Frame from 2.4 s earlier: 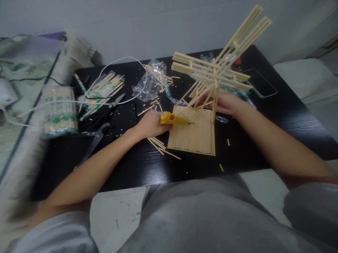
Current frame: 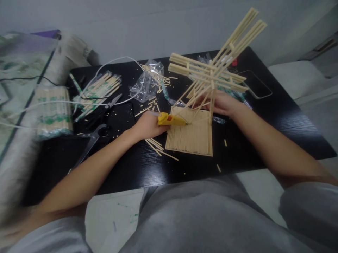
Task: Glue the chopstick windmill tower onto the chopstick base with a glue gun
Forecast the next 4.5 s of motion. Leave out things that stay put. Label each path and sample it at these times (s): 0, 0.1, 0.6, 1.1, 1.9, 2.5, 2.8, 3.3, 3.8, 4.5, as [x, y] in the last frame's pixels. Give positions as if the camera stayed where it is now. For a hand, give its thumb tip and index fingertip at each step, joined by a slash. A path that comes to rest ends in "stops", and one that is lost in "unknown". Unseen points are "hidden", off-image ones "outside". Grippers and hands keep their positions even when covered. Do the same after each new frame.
chopstick windmill tower: [212, 74] [212, 74] [207, 76] [201, 83] [191, 86] [191, 86] [191, 87] [192, 84] [199, 79] [210, 76]
right hand: [196, 94]/[196, 96] [196, 94]/[196, 96] [195, 92]/[195, 96] [194, 94]/[193, 96] [193, 94]/[188, 97] [192, 94]/[189, 97] [192, 93]/[188, 97] [192, 93]/[190, 97] [194, 93]/[194, 95] [195, 94]/[196, 96]

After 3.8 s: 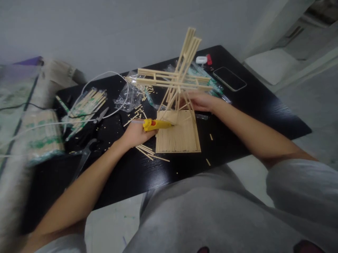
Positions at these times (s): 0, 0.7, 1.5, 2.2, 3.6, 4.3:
chopstick windmill tower: [177, 83] [187, 79] [185, 81] [188, 78] [189, 77] [195, 74]
left hand: [156, 130]/[153, 131] [156, 130]/[156, 129] [156, 131]/[154, 131] [156, 130]/[155, 130] [157, 130]/[156, 129] [158, 131]/[158, 125]
right hand: [176, 95]/[176, 98] [178, 96]/[178, 99] [178, 94]/[177, 97] [178, 93]/[178, 96] [181, 97]/[176, 99] [183, 97]/[177, 98]

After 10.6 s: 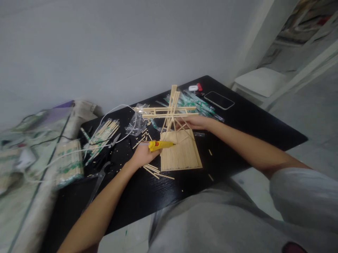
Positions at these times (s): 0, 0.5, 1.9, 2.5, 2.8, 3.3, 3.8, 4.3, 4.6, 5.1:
chopstick windmill tower: [172, 113] [173, 112] [178, 109] [178, 108] [179, 107] stops
right hand: [174, 119]/[173, 123] [175, 119]/[173, 122] [176, 120]/[176, 121] [176, 119]/[176, 121] [176, 120]/[176, 122] [176, 119]/[178, 120] stops

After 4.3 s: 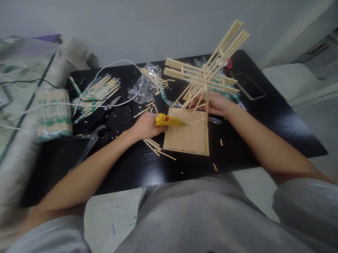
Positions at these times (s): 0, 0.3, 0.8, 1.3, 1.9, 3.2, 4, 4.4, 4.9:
chopstick windmill tower: [204, 79] [204, 79] [204, 79] [205, 78] [207, 77] [208, 75] [211, 74] stops

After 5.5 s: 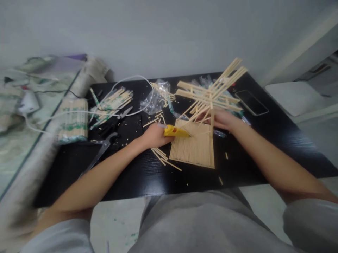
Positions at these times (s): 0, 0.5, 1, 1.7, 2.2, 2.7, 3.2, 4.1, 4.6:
chopstick windmill tower: [210, 100] [198, 103] [196, 103] [196, 102] [195, 103] [196, 103] [195, 103] [192, 102] [192, 102]
right hand: [198, 111]/[200, 113] [195, 111]/[194, 111] [194, 110]/[193, 112] stops

